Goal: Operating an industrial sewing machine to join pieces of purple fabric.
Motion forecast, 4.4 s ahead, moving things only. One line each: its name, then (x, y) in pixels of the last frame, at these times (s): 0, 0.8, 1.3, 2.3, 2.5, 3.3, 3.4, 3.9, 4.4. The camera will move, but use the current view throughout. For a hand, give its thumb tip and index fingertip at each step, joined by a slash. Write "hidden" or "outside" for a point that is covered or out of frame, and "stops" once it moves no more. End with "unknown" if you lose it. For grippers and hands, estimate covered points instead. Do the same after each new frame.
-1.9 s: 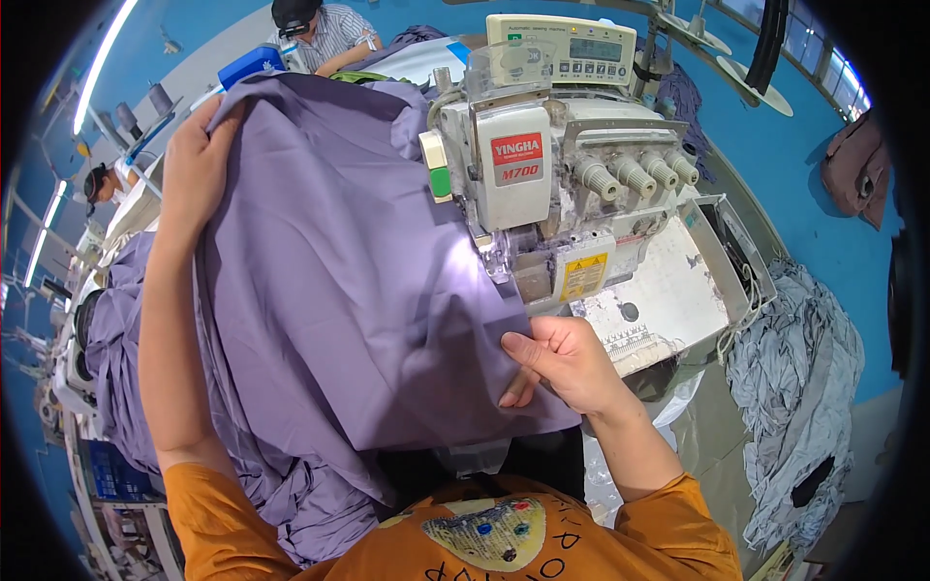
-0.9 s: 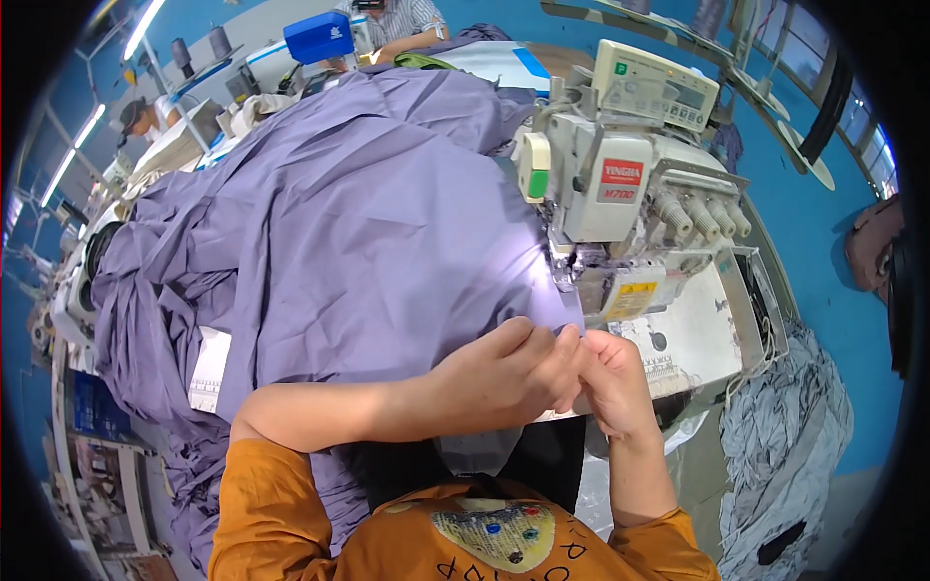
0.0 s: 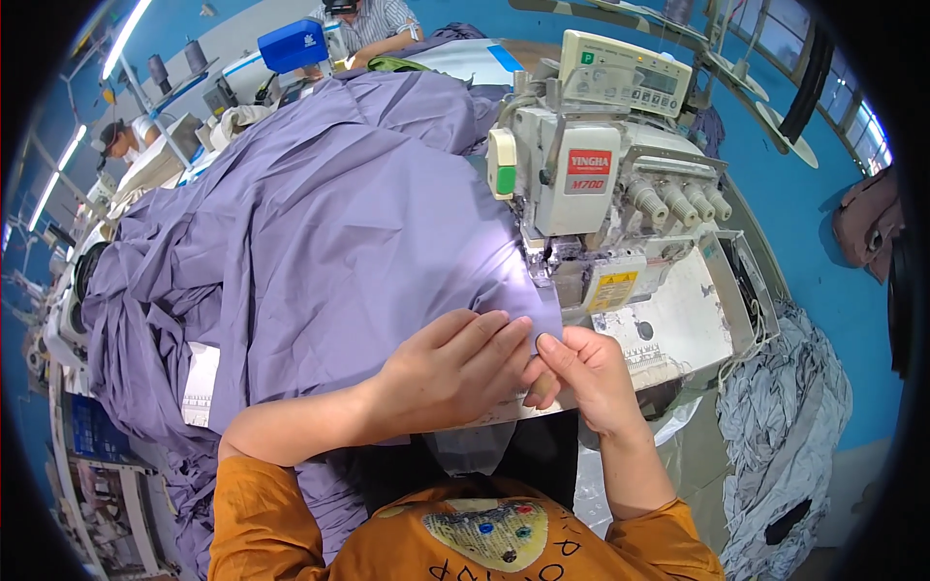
purple fabric garment: (371, 261) (389, 212) (338, 256) (326, 277) (295, 271) (258, 322) (258, 347) (261, 398) (534, 544)
black thread snips on a white cord: (747, 298) (744, 284) (814, 275) (532, 269) (527, 274) (705, 257) (761, 235) (747, 293) (747, 293)
left hand: (500, 371)/(516, 342) (445, 295)/(474, 284) (447, 281)/(472, 270) (385, 249)/(399, 249) (389, 247)/(404, 245) (247, 426)/(256, 432) (244, 437)/(258, 443) (450, 483)/(467, 474) (302, 514)/(294, 515)
right hand: (547, 345)/(531, 360) (747, 299)/(748, 287) (806, 280)/(802, 272) (545, 285)/(554, 261) (544, 289)/(549, 261) (687, 250)/(706, 222) (751, 248)/(766, 235) (591, 441)/(628, 339) (832, 499)/(821, 500)

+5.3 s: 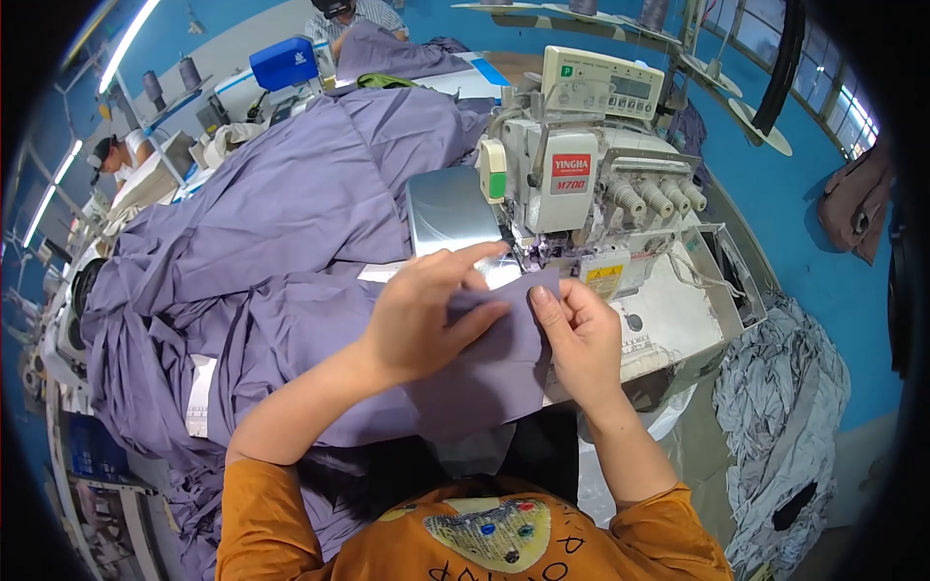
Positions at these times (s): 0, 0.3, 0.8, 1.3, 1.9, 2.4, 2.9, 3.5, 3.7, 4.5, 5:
purple fabric garment: (392, 370) (433, 380) (440, 381) (439, 368) (435, 332) (438, 330) (423, 327) (389, 291) (372, 271) (390, 250) (385, 224)
left hand: (485, 305)/(487, 247) (503, 303)/(515, 278) (493, 299)/(509, 280) (492, 277)/(496, 268) (376, 401)/(360, 357) (331, 387)/(322, 391) (303, 293)/(292, 299) (265, 134)/(259, 139) (256, 101)/(248, 105) (500, 344)/(522, 325) (485, 296)/(504, 273)
right hand: (533, 299)/(533, 292) (555, 318)/(574, 296) (529, 371)/(524, 374) (536, 361)/(528, 377) (545, 329)/(530, 347) (542, 330)/(533, 353) (542, 330)/(534, 352) (542, 333)/(536, 354) (541, 331)/(538, 354) (543, 353)/(550, 316) (542, 328)/(541, 300)

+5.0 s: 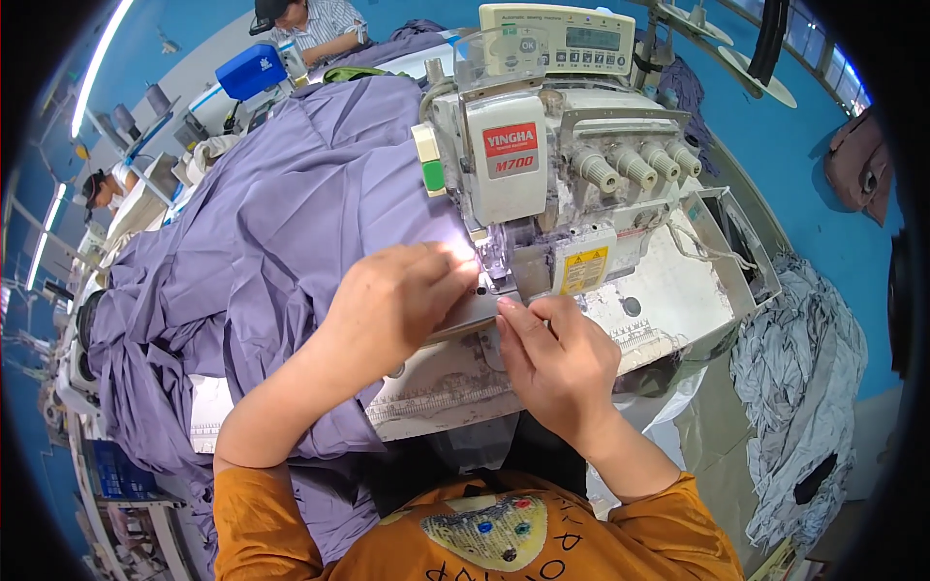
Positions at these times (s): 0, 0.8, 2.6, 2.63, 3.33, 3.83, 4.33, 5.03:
purple fabric garment: (334, 232) (291, 278) (218, 340) (218, 340) (218, 340) hidden hidden hidden
purple fabric garment: hidden hidden hidden hidden (285, 489) (239, 535) (229, 508) (369, 487)
left hand: (447, 299)/(466, 271) (405, 319)/(424, 288) (187, 466)/(192, 454) (187, 466)/(192, 454) (279, 479)/(278, 476) (210, 509)/(220, 507) (136, 453)/(148, 448) (318, 494)/(314, 497)
right hand: (516, 327)/(509, 298) (454, 378)/(440, 354) (282, 285)/(276, 253) (306, 324)/(303, 297) (332, 388)/(340, 384) (258, 515)/(233, 487) (293, 458)/(285, 438) (555, 508)/(547, 503)

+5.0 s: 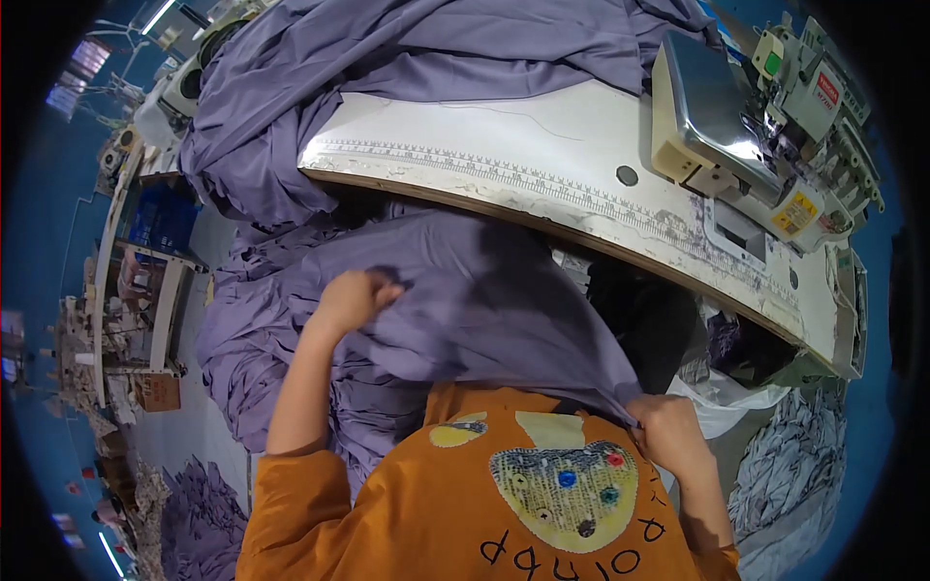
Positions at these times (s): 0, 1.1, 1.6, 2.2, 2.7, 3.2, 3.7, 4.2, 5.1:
purple fabric garment: (472, 305) (476, 324) (492, 317) (456, 346) (606, 225) (631, 205) (638, 197) (654, 195) (667, 188)
left hand: (397, 292)/(386, 295) (401, 373)/(396, 363) (474, 273)/(466, 275) (522, 328)/(530, 311) (593, 109)/(581, 85) (679, 148)/(733, 155) (692, 159)/(738, 165) (690, 149)/(739, 166) (647, 155)/(664, 102)
right hand: (636, 429)/(635, 418) (567, 314)/(564, 293) (509, 248)/(525, 206) (524, 352)/(525, 256) (736, 268)/(742, 258) (756, 189)/(772, 176) (735, 234)/(732, 216) (732, 228)/(729, 248) (748, 206)/(727, 223)

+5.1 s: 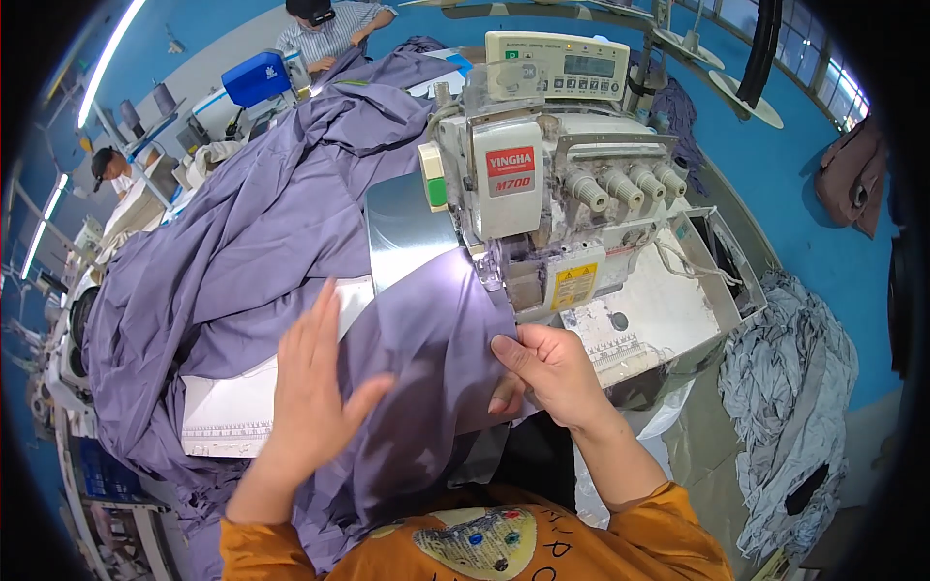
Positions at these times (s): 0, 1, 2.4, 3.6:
purple fabric garment: (407, 385) (386, 321) (355, 283) (329, 283)
left hand: (375, 370)/(363, 313) (293, 212)/(306, 196) (495, 397)/(513, 343) (427, 252)/(432, 241)
right hand: (498, 339)/(491, 359) (497, 343)/(487, 361) (510, 339)/(494, 358) (489, 312)/(474, 280)

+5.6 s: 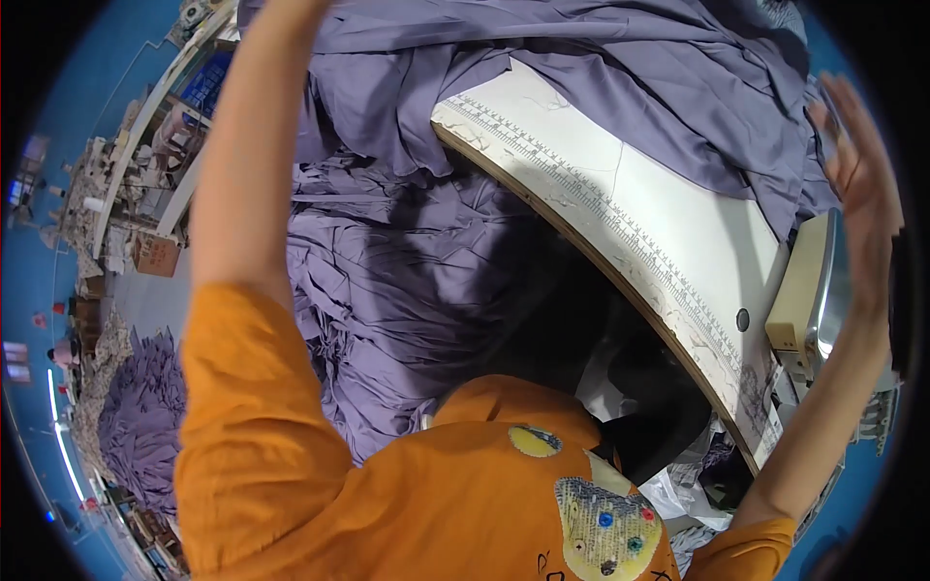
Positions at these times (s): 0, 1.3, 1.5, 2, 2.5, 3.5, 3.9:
purple fabric garment: hidden (416, 266) (405, 261) (553, 256) (613, 345) (809, 472) (701, 536)
left hand: outside (418, 255)/(418, 252) (402, 240)/(402, 240) (495, 112)/(545, 124) (717, 190)/(729, 214) unknown

